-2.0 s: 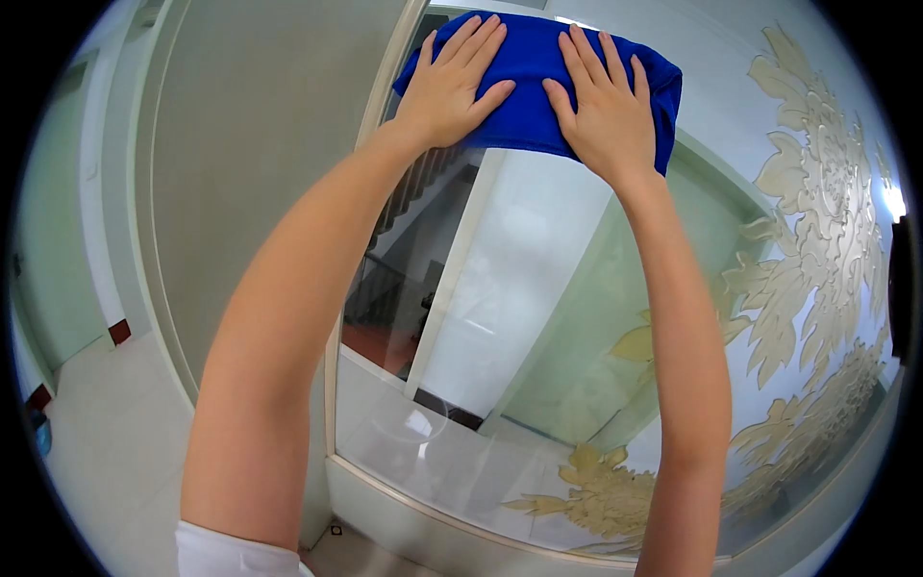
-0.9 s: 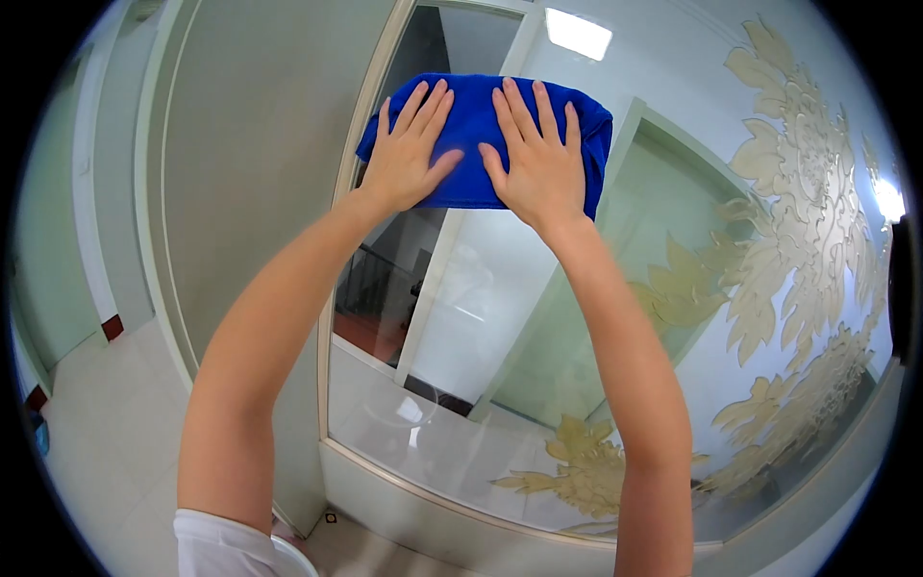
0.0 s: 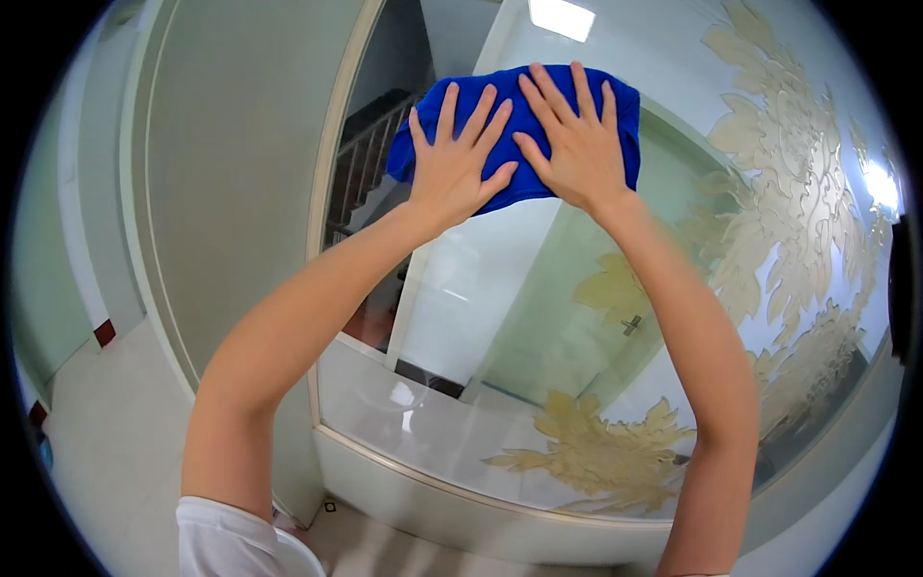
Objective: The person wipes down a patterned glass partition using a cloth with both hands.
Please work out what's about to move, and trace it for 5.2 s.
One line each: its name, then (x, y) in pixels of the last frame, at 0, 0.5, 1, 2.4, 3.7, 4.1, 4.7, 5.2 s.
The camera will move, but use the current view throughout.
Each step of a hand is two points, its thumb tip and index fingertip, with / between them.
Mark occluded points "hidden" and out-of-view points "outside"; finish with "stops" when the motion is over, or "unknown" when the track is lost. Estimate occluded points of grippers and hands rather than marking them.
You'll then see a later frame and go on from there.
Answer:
blue cloth: (515, 137) (578, 132) (583, 175) (639, 213) (651, 273) (645, 304) (664, 310) (705, 309)
right hand: (523, 135)/(525, 80) (595, 132)/(603, 82) (594, 180)/(611, 128) (652, 218)/(667, 169) (662, 283)/(686, 243) (654, 314)/(677, 276) (672, 322)/(693, 283) (711, 318)/(732, 283)

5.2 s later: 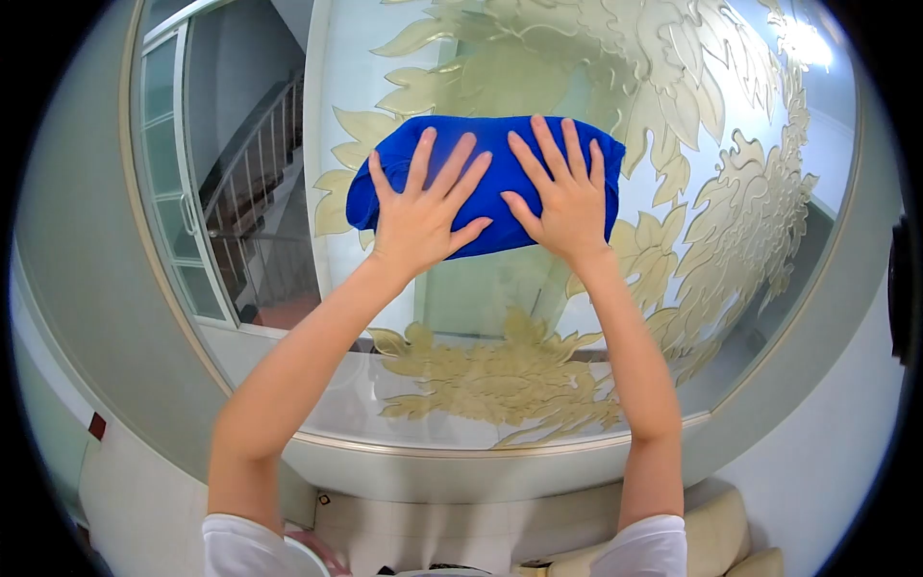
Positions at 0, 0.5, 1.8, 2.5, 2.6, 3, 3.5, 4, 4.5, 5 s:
blue cloth: (487, 185) (513, 208) (499, 293) (477, 303) (472, 302) (437, 273) (408, 259) (382, 291) (375, 291) (352, 261)
left hand: (480, 223)/(483, 159) (504, 243)/(510, 184) (489, 311)/(489, 275) (469, 325)/(476, 290) (466, 324)/(474, 288) (428, 294)/(435, 252) (403, 282)/(411, 240) (374, 309)/(380, 277) (365, 311)/(373, 280) (349, 283)/(353, 246)
right hand: (506, 193)/(510, 138) (529, 217)/(539, 167) (507, 297)/(514, 263) (485, 308)/(495, 277) (484, 307)/(493, 275) (448, 284)/(459, 248) unknown

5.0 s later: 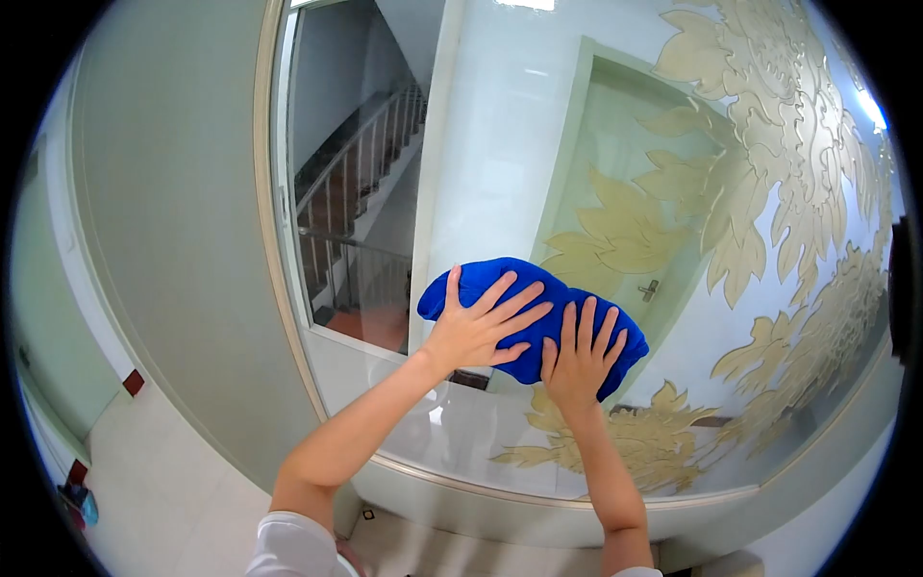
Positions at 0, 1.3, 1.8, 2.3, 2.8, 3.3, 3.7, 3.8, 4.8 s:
blue cloth: (535, 322) (485, 305) (453, 316) (435, 273) (393, 187) (360, 209) (360, 256) (360, 259) (373, 325)
left hand: (525, 343)/(544, 307) (485, 329)/(494, 287) (450, 338)/(454, 297) (433, 292)/(432, 242) (389, 201)/(385, 144) (352, 216)/(345, 166) (352, 265)/(341, 218) (352, 269)/(341, 223) (364, 330)/(353, 298)
right hand: (548, 337)/(565, 304) (497, 321)/(519, 288) (460, 329)/(472, 295) (445, 280)/(451, 240) (402, 189)/(406, 142) (365, 215)/(367, 169) (363, 265)/(361, 223) (363, 270)/(361, 229) (379, 329)/(367, 298)

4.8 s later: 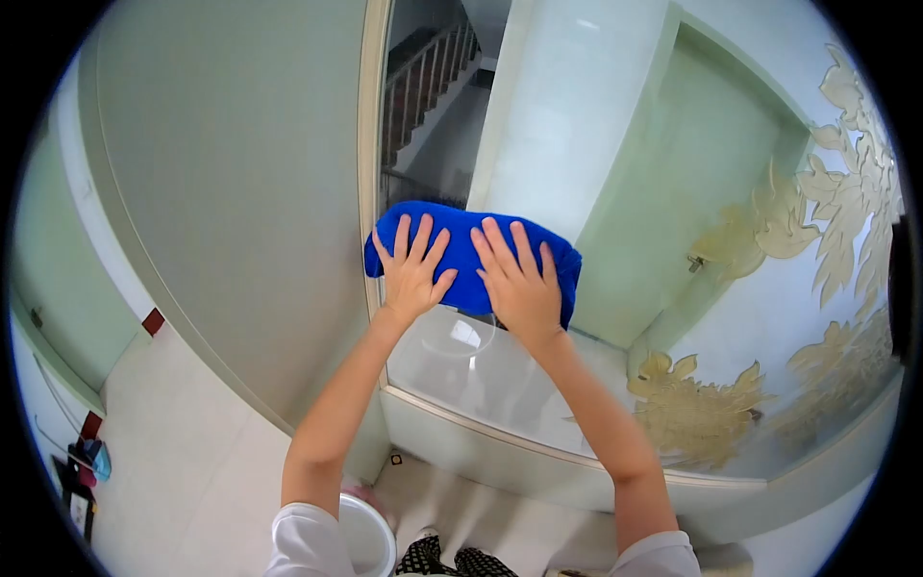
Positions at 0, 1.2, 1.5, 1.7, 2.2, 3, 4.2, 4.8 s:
blue cloth: (473, 264) (465, 309) (463, 317) (460, 322) (454, 329) (461, 326) (455, 351) (469, 354)
left hand: (455, 269)/(445, 230) (456, 318)/(456, 291) (452, 326)/(450, 302) (449, 333)/(445, 311) (451, 348)/(440, 323) (462, 351)/(452, 324) (456, 368)/(445, 355) (467, 370)/(459, 352)
right hand: (484, 271)/(478, 232) (477, 321)/(474, 295) (472, 330)/(468, 305) (468, 336)/(463, 311) (464, 340)/(456, 315) (462, 331)/(458, 307) (463, 355)/(455, 338) (475, 359)/(470, 341)

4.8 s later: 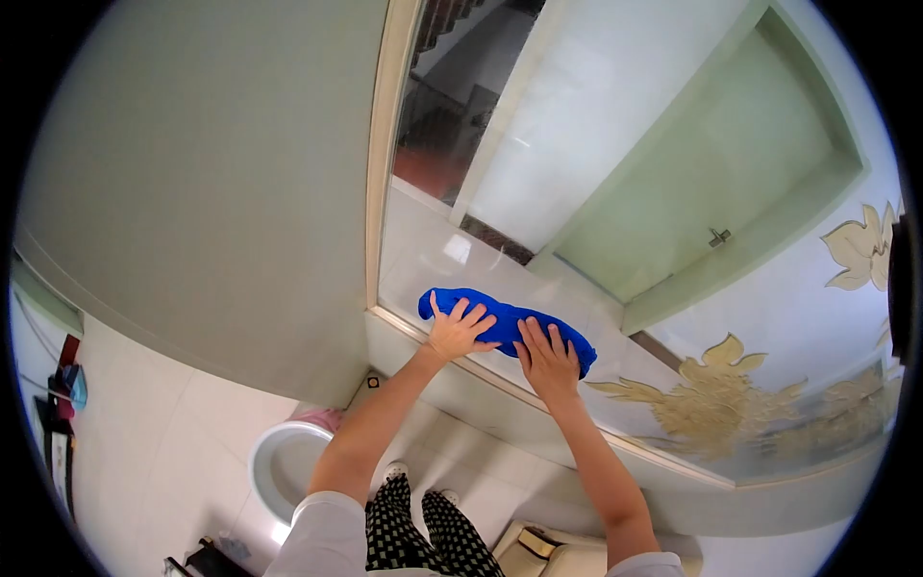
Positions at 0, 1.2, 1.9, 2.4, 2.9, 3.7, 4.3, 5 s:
blue cloth: (508, 329) (465, 328) (460, 336) (491, 356) (531, 361) (573, 347) (590, 334) (572, 353)
left hand: (496, 343)/(490, 318) (451, 338)/(445, 325) (449, 344)/(441, 331) (472, 362)/(472, 350) (512, 367)/(515, 352) (554, 355)/(559, 338) (561, 346)/(568, 320) (543, 360)/(553, 334)
right hand: (519, 342)/(518, 319) (480, 343)/(474, 324) (482, 355)/(473, 336) (511, 373)/(505, 355) (547, 376)/(547, 360) (578, 361)/(590, 341) (594, 363)/(607, 338) (583, 380)/(597, 358)

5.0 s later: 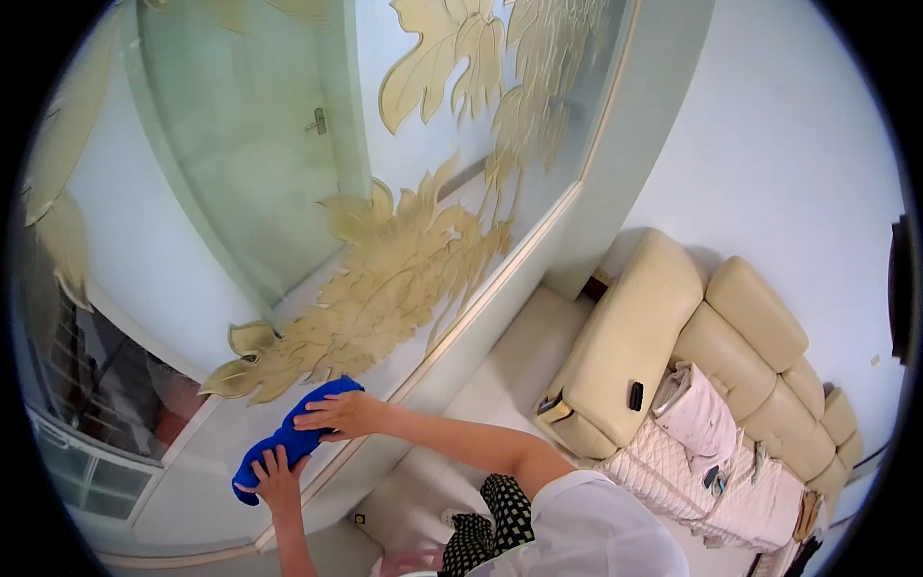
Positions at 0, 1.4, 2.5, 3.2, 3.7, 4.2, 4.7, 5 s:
blue cloth: (294, 437) (356, 391) (393, 387) (402, 367) (413, 362) (417, 350) stops
left hand: (304, 455)/(275, 446) (346, 419)/(339, 394) (382, 413)/(372, 400) (401, 389)/(383, 379) (410, 378)/(407, 363) (413, 362)/(417, 349) (410, 367)/(413, 353) (413, 370)/(415, 353)
right hand: (321, 439)/(294, 426) (385, 392)/(368, 374) (425, 374)/(406, 371) (428, 367)/(414, 359) (426, 359)/(426, 353) (428, 343)/(433, 334) (431, 352)/(434, 340) (436, 354)/(438, 341)

